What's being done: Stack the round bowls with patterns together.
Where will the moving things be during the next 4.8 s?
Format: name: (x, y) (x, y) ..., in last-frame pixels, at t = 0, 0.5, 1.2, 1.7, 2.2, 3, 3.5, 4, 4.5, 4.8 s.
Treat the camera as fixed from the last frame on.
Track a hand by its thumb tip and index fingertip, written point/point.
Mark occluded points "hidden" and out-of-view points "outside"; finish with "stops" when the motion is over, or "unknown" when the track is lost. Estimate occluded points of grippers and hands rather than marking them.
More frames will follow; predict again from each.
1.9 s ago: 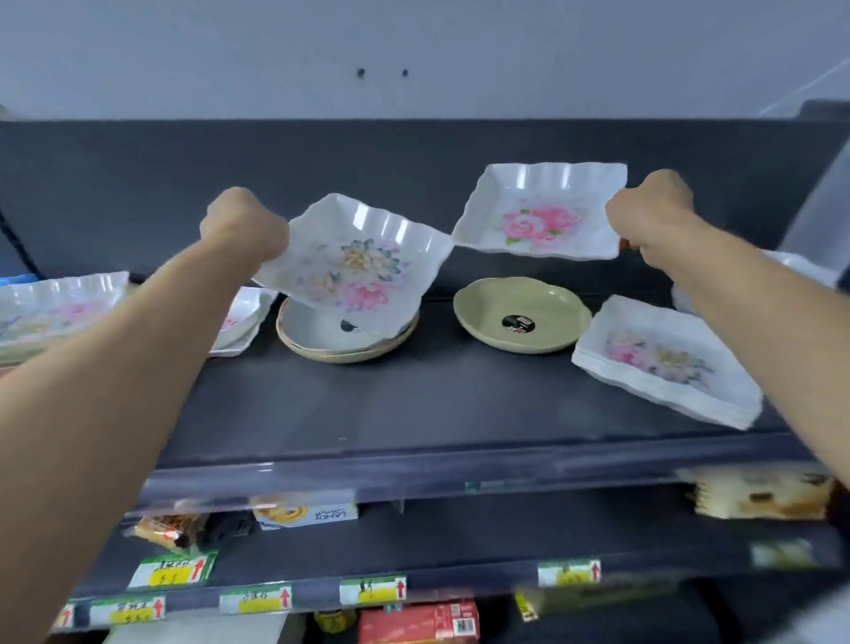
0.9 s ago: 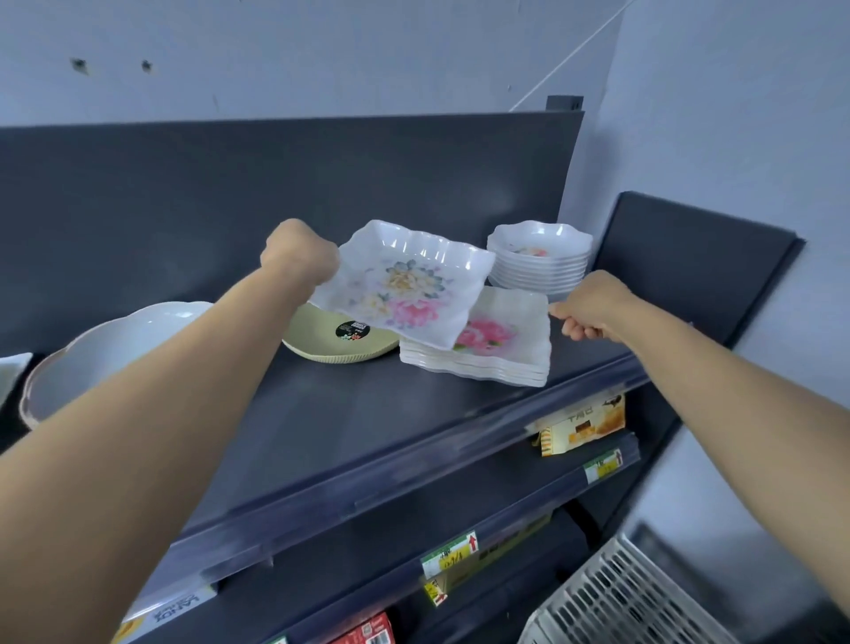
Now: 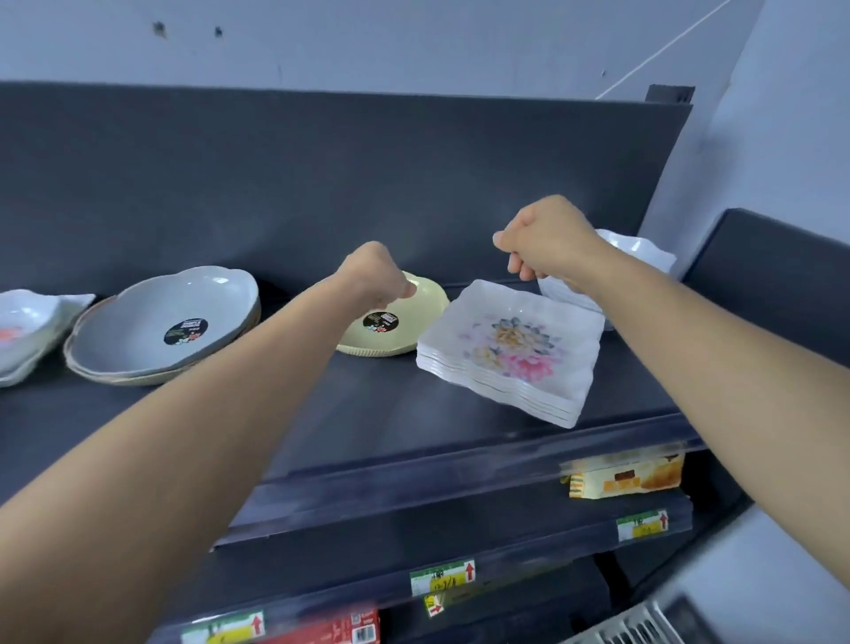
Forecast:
square white plate with mixed flowers: outside outside outside outside outside (51, 249) (181, 240) (491, 285) (504, 342) (504, 342)
round white floral bowl: (21, 328) (21, 328) (21, 328) (21, 328) (21, 328) (18, 334) (14, 256) (318, 222) (447, 246) (522, 239)
left hand: (410, 289)/(394, 290) outside outside outside outside outside outside (213, 239)/(214, 240) (357, 252)/(363, 255) (438, 238)/(444, 237)
right hand: (504, 237)/(504, 251) (110, 227)/(135, 242) outside outside outside (167, 240)/(145, 233) (280, 236)/(264, 231) (582, 304)/(585, 315) (595, 357)/(606, 371) (653, 273)/(658, 297)

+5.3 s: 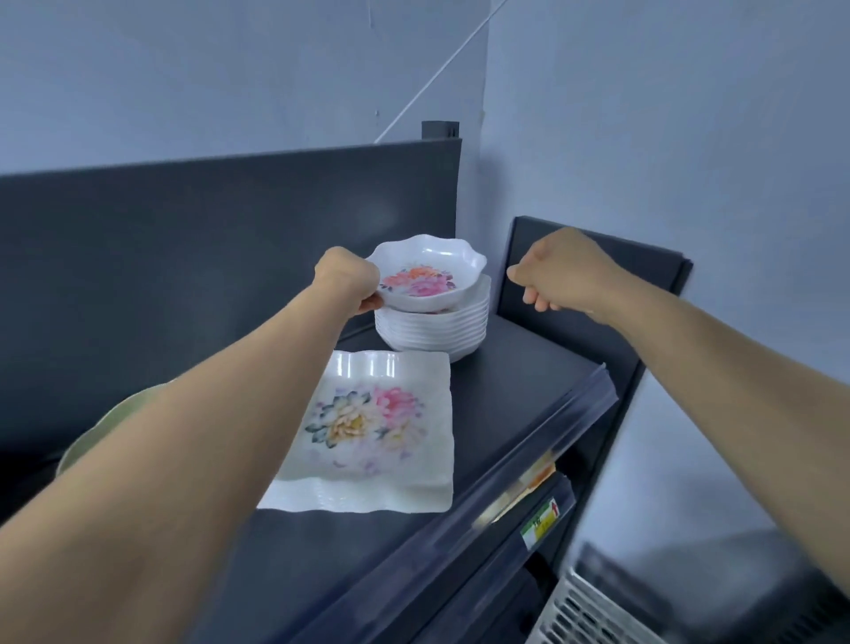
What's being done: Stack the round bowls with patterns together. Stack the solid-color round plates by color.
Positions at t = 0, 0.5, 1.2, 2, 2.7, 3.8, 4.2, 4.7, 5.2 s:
round white floral bowl: (424, 274) (412, 291) stops
left hand: (361, 287)/(369, 285) (343, 293)/(332, 304) outside unknown
right hand: (514, 271)/(520, 290) (444, 281)/(450, 298) (60, 475)/(100, 473) outside unknown

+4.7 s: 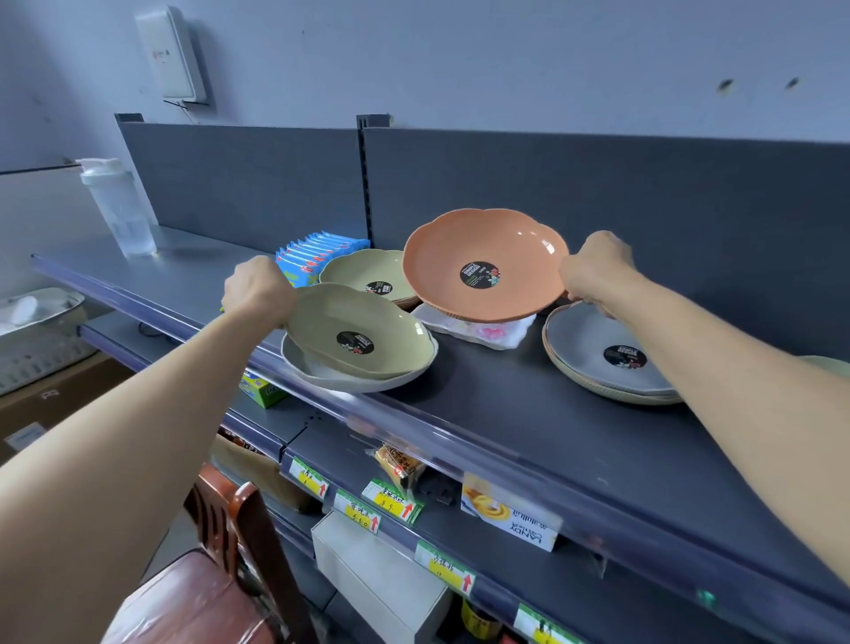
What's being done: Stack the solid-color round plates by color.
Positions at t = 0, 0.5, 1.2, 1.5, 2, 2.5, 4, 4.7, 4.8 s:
orange round plate: (485, 264) (694, 243) outside outside outside (849, 406) (751, 495) stops
green round plate: (356, 332) (526, 297) outside outside outside stops
gray round plate: (619, 351) (619, 351) (619, 351) (619, 351) (619, 351) (624, 346) (636, 314) (500, 293) (492, 295)
left hand: (268, 303)/(270, 304) (424, 265)/(431, 268) (760, 338)/(788, 346) (766, 369)/(791, 362) (595, 333)/(605, 339) (558, 345)/(546, 334) (528, 307)/(536, 309) (395, 285)/(404, 279) (395, 286)/(400, 277)
right hand: (588, 270)/(580, 273) (848, 273)/(830, 271) outside outside outside outside outside (687, 361)/(697, 363) (704, 363)/(700, 365)

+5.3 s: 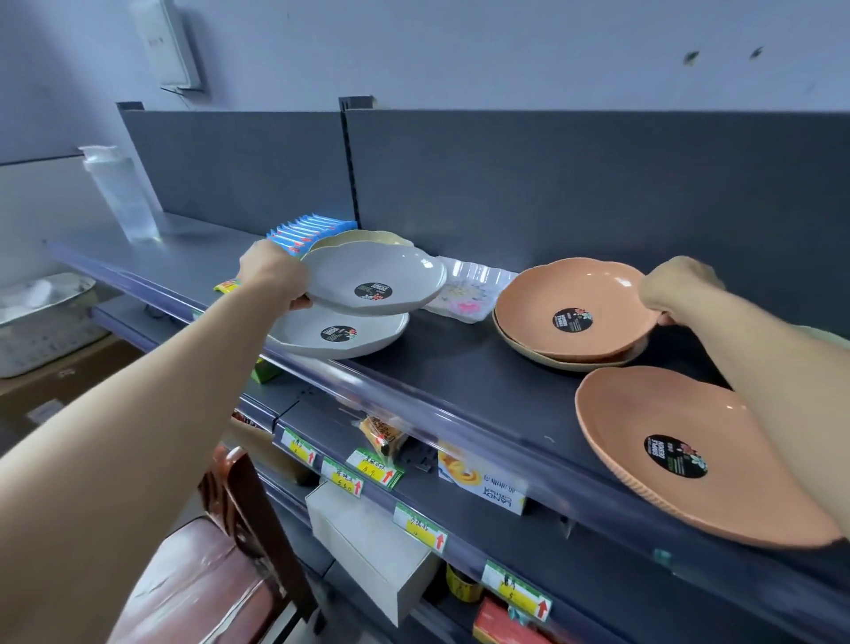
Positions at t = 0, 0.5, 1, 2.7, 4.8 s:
square white plate with mixed flowers: (467, 289) (467, 289) (467, 289) (467, 289) (648, 267)
gray round plate: (372, 279) (336, 318) (334, 311) stops
orange round plate: (576, 309) (525, 287) (619, 323) (700, 464) (700, 464)
green round plate: (568, 364) (568, 364) (568, 364) (567, 330) outside
left hand: (282, 275)/(288, 275) (261, 309)/(260, 311) (410, 281)/(403, 285) (399, 261)/(395, 258) (558, 271)/(566, 263)
right hand: (667, 297)/(661, 308) (617, 290)/(607, 293) (731, 319)/(724, 326) (625, 322)/(643, 319) outside

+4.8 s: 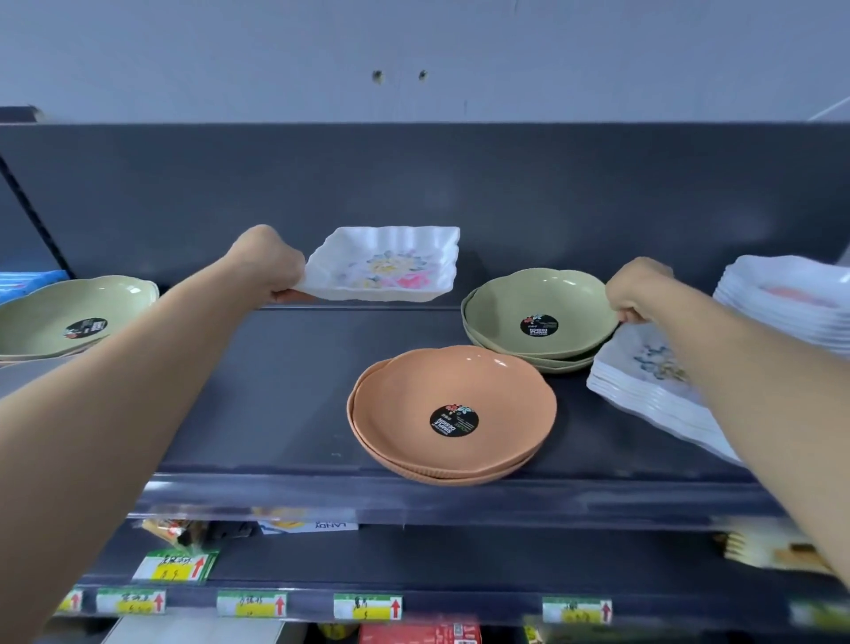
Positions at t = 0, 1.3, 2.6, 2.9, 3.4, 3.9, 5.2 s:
square white plate with mixed flowers: (382, 264) (689, 360) hidden hidden hidden hidden hidden
green round plate: (542, 315) (506, 319) stops
green round plate: (74, 317) (74, 317) (74, 317) (74, 317) (58, 315) (53, 311) (92, 280)
gray round plate: hidden hidden hidden hidden hidden (86, 348) (62, 341)
left hand: (303, 285)/(299, 278) (592, 328)/(608, 327) (58, 304)/(60, 309) outside outside outside outside
right hand: (635, 312)/(628, 320) (820, 257)/(832, 260) (179, 272)/(200, 286) (123, 303)/(136, 307) (138, 318)/(151, 310) (157, 285)/(141, 291) (177, 243)/(172, 248)

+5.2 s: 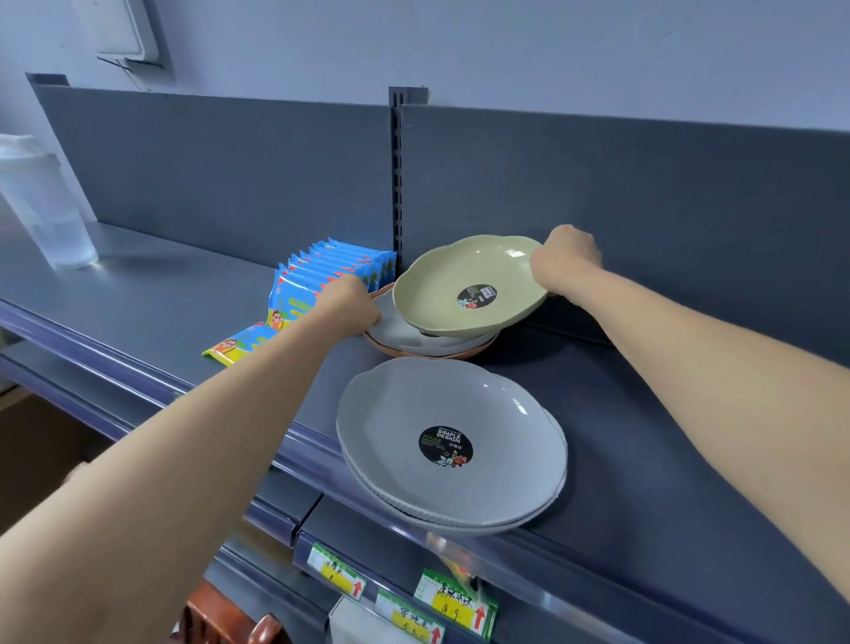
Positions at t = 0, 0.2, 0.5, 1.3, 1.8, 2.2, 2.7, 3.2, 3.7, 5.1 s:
green round plate: (473, 284) (503, 278) (512, 281) (660, 299) (811, 326) (681, 324) (655, 335) outside outside outside
gray round plate: (412, 335) (424, 324) (421, 322) (500, 291) (626, 322) (505, 409) (498, 443) stops
left hand: (359, 315)/(355, 311) (374, 328)/(360, 319) (352, 318)/(352, 313) (392, 286)/(408, 287) (482, 309)/(519, 327) (355, 386)/(390, 403) (398, 381)/(389, 393) (813, 358)/(829, 362) outside (523, 321)/(507, 325)
right hand: (558, 259)/(549, 263) (593, 254)/(584, 257) (606, 261)/(598, 267) (799, 289)/(790, 297) outside (828, 299)/(813, 303) (791, 306)/(775, 312) outside outside (651, 321)/(684, 345)

